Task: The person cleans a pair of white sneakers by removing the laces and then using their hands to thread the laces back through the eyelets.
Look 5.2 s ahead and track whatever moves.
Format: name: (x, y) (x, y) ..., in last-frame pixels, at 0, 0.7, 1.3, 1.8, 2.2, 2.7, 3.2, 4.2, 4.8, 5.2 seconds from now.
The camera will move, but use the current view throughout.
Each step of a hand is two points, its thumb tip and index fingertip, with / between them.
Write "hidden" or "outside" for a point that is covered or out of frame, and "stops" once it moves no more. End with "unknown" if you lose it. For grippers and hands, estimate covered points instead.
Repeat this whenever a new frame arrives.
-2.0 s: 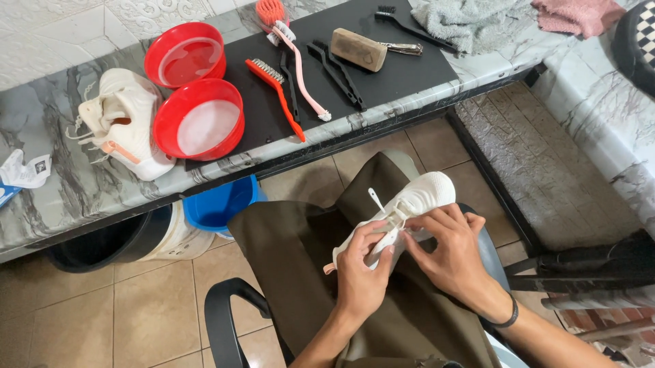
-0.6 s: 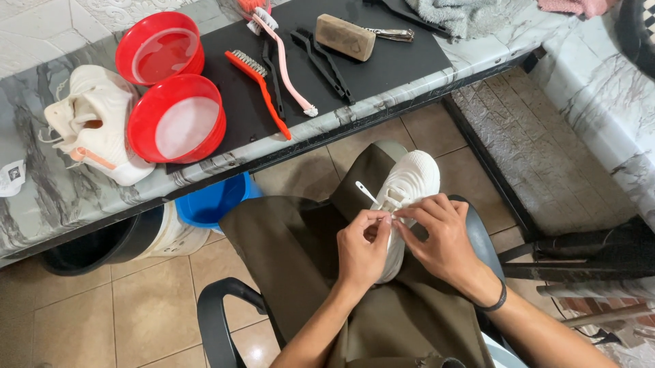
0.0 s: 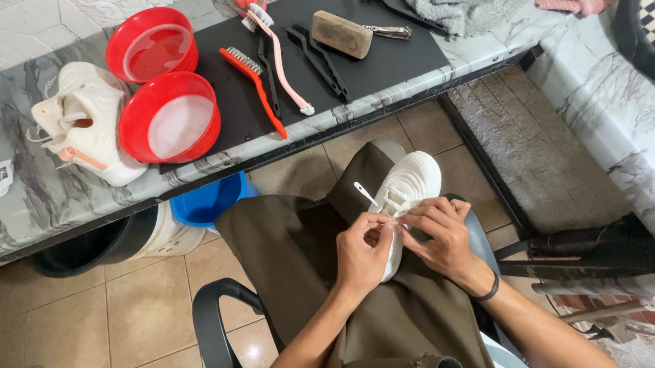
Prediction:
white sneaker with pink heel tab: (401, 208) (389, 249) (390, 253) (390, 255) (389, 257) (388, 255) (393, 257) stops
short white cord with plastic tab: (377, 204) (395, 219) (397, 224) stops
left hand: (389, 225)/(390, 224) (400, 246)/(392, 229) (390, 245)/(391, 237) (389, 249)/(390, 238) (387, 250)/(386, 246) (383, 247)/(385, 240) (393, 240)/(393, 235) stops
right hand: (397, 223)/(397, 224) (401, 239)/(408, 239) (398, 244)/(402, 242) (393, 247)/(404, 243) (394, 247)/(402, 246) (393, 238)/(404, 243) (394, 241)/(401, 243) stops

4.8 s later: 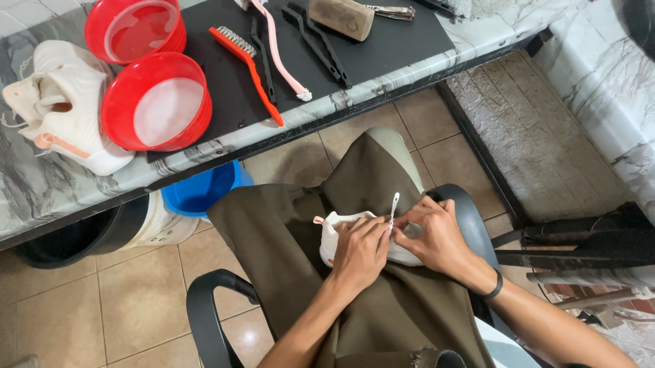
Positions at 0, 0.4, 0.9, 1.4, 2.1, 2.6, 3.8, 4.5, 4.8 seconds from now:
white sneaker with pink heel tab: (391, 248) (392, 249) (392, 249) (391, 248) (379, 242) (388, 244) stops
left hand: (388, 231)/(391, 228) (389, 230)/(391, 229) (389, 232)/(392, 230) (389, 231)/(392, 230) (372, 217)/(378, 218) (378, 220)/(378, 219) (381, 239)/(381, 239) stops
right hand: (393, 231)/(398, 231) (392, 231)/(397, 232) (393, 231)/(398, 232) (394, 227)/(399, 230) (393, 230)/(393, 225) (415, 207)/(403, 206) (399, 203)/(398, 204) (399, 221)/(383, 216) (399, 215)/(399, 218)

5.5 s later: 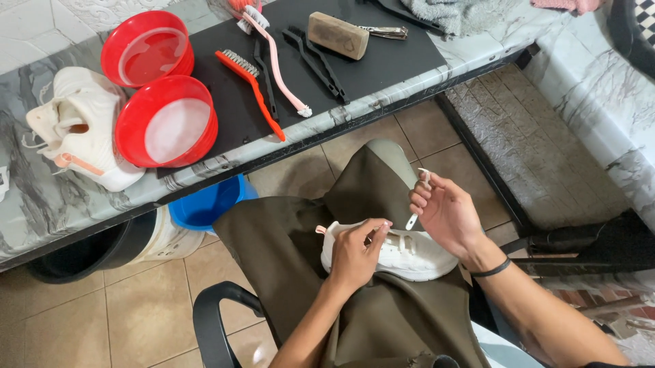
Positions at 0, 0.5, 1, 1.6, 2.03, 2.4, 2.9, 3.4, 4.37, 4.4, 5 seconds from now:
short white cord with plastic tab: (419, 199) (415, 205) (410, 207) (397, 237) stops
left hand: (386, 226)/(391, 225) (390, 228)/(394, 229) (392, 231)/(392, 235) (391, 238)/(389, 239) stops
right hand: (431, 174)/(424, 178) (427, 186)/(424, 191) (416, 195)/(411, 188) (399, 237)/(394, 239) (398, 236)/(398, 236) (395, 241)/(396, 244) (399, 238)/(396, 238) stops

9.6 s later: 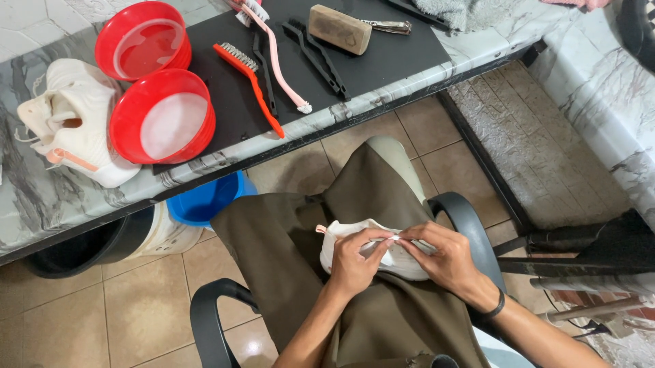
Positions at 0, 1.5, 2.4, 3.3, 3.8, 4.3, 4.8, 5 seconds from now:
short white cord with plastic tab: (396, 238) (395, 235) (394, 239) (399, 238) (398, 237) (422, 232) (429, 226) (431, 222)
left hand: (392, 238)/(395, 234) (391, 237)/(392, 232) (391, 238)/(392, 236) (392, 239)/(392, 235) (390, 238)/(390, 234) (382, 242)/(384, 222) (396, 257)/(393, 244) (394, 256)/(388, 244)
right hand: (399, 239)/(398, 238) (399, 237)/(396, 237) (399, 237)/(394, 240) (398, 239)/(396, 237) (397, 239)/(395, 235) (412, 219)/(409, 212) (421, 213)/(416, 212) (423, 208)/(419, 209)

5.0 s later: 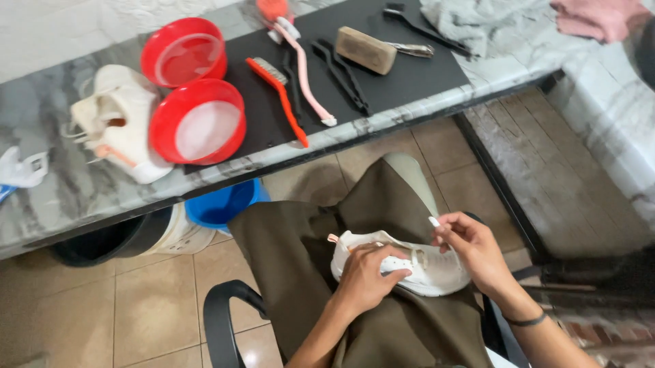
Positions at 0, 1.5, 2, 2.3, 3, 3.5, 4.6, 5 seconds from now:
white sneaker with pink heel tab: (404, 266) hidden hidden hidden (372, 269) (372, 269) (368, 263) (359, 260)
short white cord with plastic tab: (446, 240) (84, 135) (88, 135) (97, 115) (84, 201) (203, 238) (84, 169) (92, 183)
right hand: (439, 226)/(435, 227) (114, 114)/(121, 121) (118, 120)/(125, 123) (108, 99)/(115, 95) (52, 169)/(54, 163) (188, 215)/(179, 193) (95, 162)/(101, 164) (76, 155)/(58, 133)

